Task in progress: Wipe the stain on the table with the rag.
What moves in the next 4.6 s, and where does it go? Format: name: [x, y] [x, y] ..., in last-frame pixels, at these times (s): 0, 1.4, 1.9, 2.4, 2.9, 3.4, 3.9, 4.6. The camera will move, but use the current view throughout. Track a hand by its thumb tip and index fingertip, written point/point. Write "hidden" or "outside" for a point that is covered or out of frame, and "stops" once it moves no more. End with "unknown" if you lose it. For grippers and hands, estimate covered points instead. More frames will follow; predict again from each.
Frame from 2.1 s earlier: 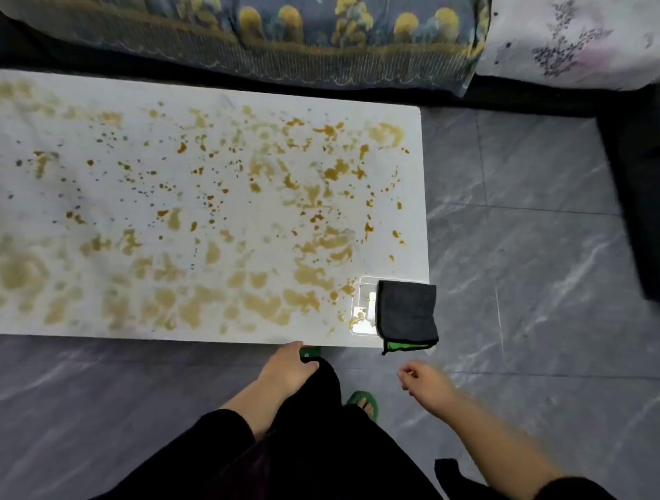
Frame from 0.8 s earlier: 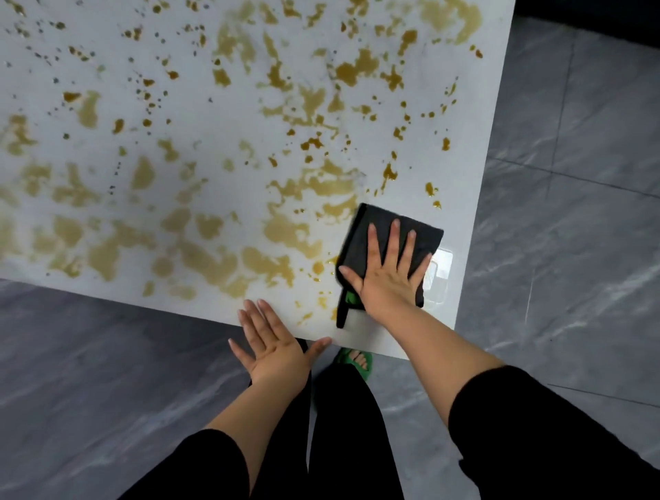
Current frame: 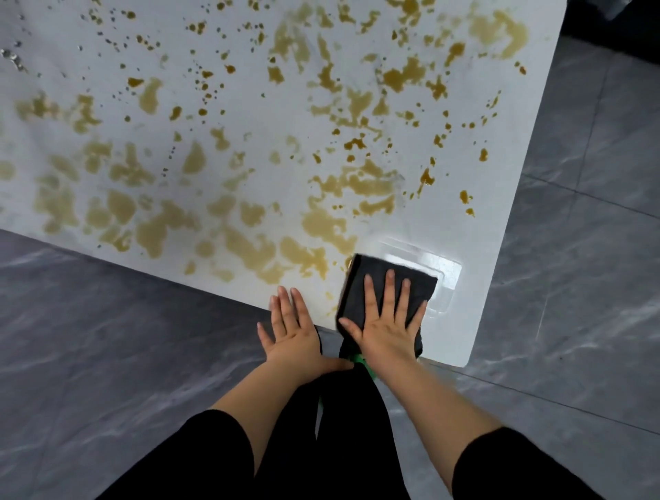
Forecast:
dark gray and green rag: [386, 306] [363, 273] [323, 223] [301, 208] [265, 221] [223, 234] [204, 238] [315, 204]
left hand: [359, 363]/[288, 288] [337, 356]/[287, 290] [331, 355]/[289, 290] [327, 350]/[289, 289] [321, 346]/[288, 290] [325, 349]/[288, 290] [320, 344]/[298, 299] [319, 346]/[288, 290]
right hand: [343, 313]/[375, 274] [325, 282]/[355, 243] [288, 242]/[317, 199] [269, 234]/[286, 182] [250, 262]/[248, 202] [224, 283]/[205, 226] [197, 282]/[189, 223] [285, 227]/[303, 177]

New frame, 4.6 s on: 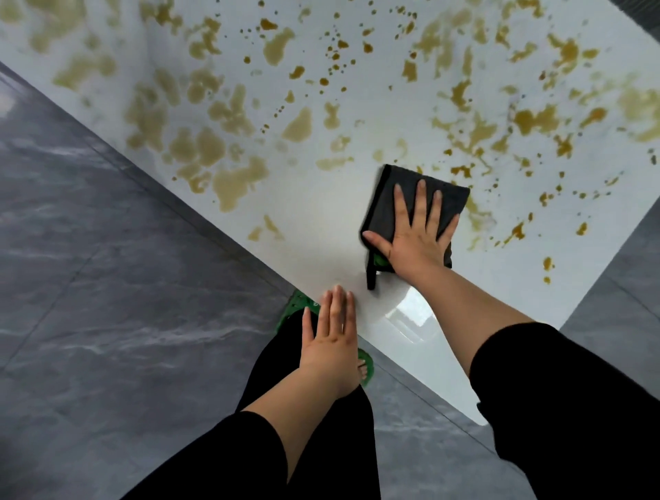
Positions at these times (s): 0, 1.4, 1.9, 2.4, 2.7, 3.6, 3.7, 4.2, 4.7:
dark gray and green rag: [415, 221] [482, 298] [487, 278] [471, 272] [492, 206] [486, 190] [483, 228] [512, 196] [538, 257]
left hand: [355, 356]/[344, 291] [407, 269]/[396, 212] [417, 302]/[422, 204] [412, 300]/[412, 202] [417, 306]/[418, 206] [412, 299]/[420, 204] [414, 301]/[421, 203] [414, 301]/[421, 204] [419, 304]/[422, 204]
right hand: [365, 229]/[400, 185] [447, 276]/[481, 255] [451, 258]/[481, 236] [435, 260]/[458, 235] [451, 191]/[476, 163] [448, 177]/[468, 147] [445, 215]/[466, 184] [475, 176]/[497, 152] [503, 234]/[531, 212]

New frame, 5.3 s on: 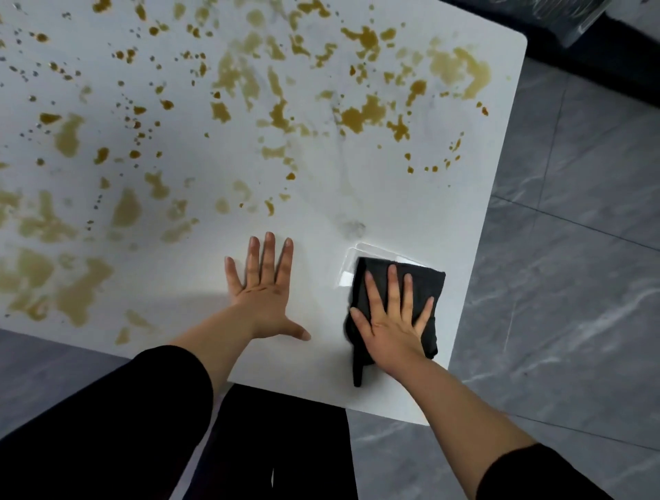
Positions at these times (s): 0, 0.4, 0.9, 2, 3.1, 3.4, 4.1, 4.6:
dark gray and green rag: [396, 311] [421, 170] [448, 164] [372, 184] [330, 131] [319, 189] [300, 176] [278, 172]
right hand: [356, 306]/[371, 272] [381, 161]/[397, 131] [408, 154]/[425, 126] [331, 186]/[338, 151] [284, 132]/[296, 98] [278, 203]/[281, 161] [260, 201]/[258, 154] [259, 214]/[238, 173]

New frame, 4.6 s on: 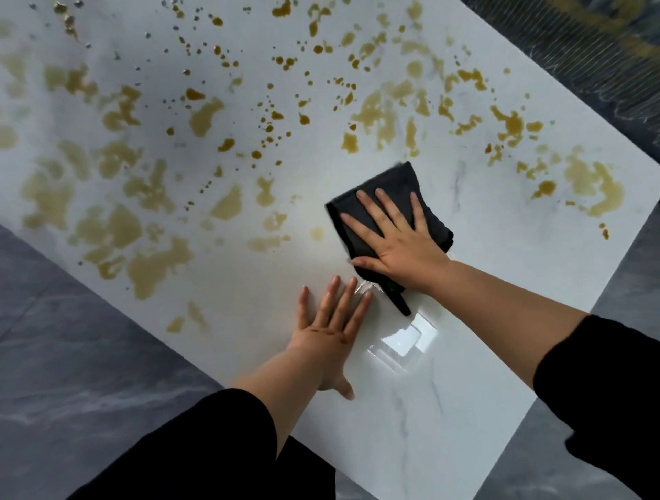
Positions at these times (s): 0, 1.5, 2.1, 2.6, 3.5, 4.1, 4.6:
dark gray and green rag: [389, 224] [457, 307] [471, 304] [512, 299] [490, 290] [491, 282] [530, 310]
left hand: [351, 393]/[362, 291] [359, 404]/[364, 290] [465, 238]/[469, 195] [441, 257]/[467, 195] [451, 262]/[470, 195] [450, 261]/[471, 196] [467, 252]/[473, 190]
right hand: [353, 257]/[347, 209] [407, 323]/[433, 289] [496, 316]/[488, 308] [552, 300]/[545, 274] [532, 317]/[548, 313] [575, 266]/[575, 244] [501, 275]/[534, 260]

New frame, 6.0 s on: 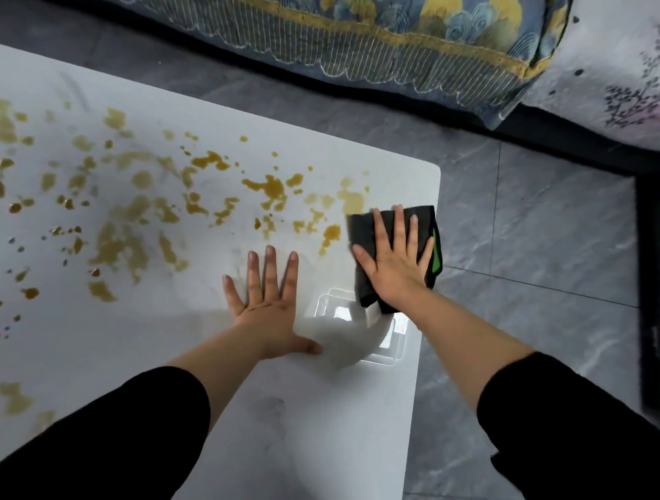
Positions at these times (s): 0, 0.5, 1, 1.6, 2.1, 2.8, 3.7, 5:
dark gray and green rag: [395, 257] [389, 191] [374, 209] [352, 236] [348, 252] [329, 212] [288, 195] [244, 150]
right hand: [355, 246]/[376, 211] [350, 173]/[369, 144] [334, 193]/[355, 163] [312, 228]/[328, 191] [319, 261]/[308, 231] [302, 224]/[287, 197] [276, 222]/[248, 205] [218, 164]/[195, 142]

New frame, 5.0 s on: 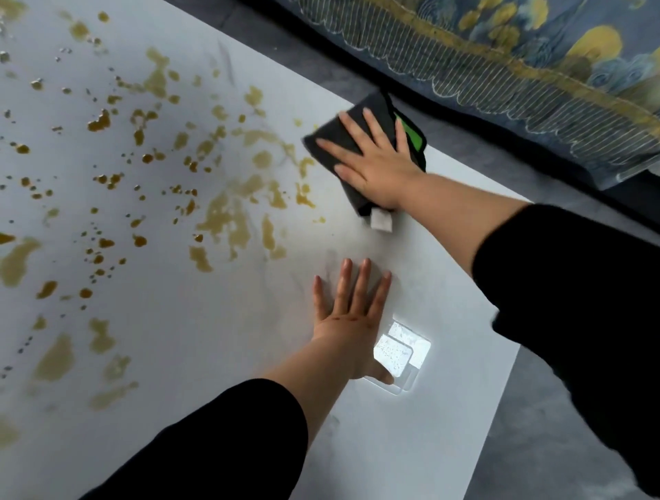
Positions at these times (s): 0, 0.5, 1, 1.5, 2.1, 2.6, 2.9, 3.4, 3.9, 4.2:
dark gray and green rag: [368, 155] [426, 228] [434, 278] [375, 338] [322, 232] [304, 254] [301, 230] [314, 180] [304, 206] [295, 127]
left hand: [393, 376]/[382, 272] [394, 376]/[382, 269] [376, 336]/[368, 279] [246, 366]/[164, 274] [247, 365]/[162, 274] [246, 363]/[162, 275] [245, 363]/[159, 275] [243, 364]/[164, 276] stops
right hand: [339, 163]/[322, 136] [396, 238]/[384, 206] [396, 271]/[400, 235] [332, 328]/[347, 288] [277, 219]/[287, 186] [258, 243]/[264, 206] [255, 221]/[263, 185] [269, 171]/[275, 139] [260, 198]/[264, 163] [247, 119]/[254, 87]

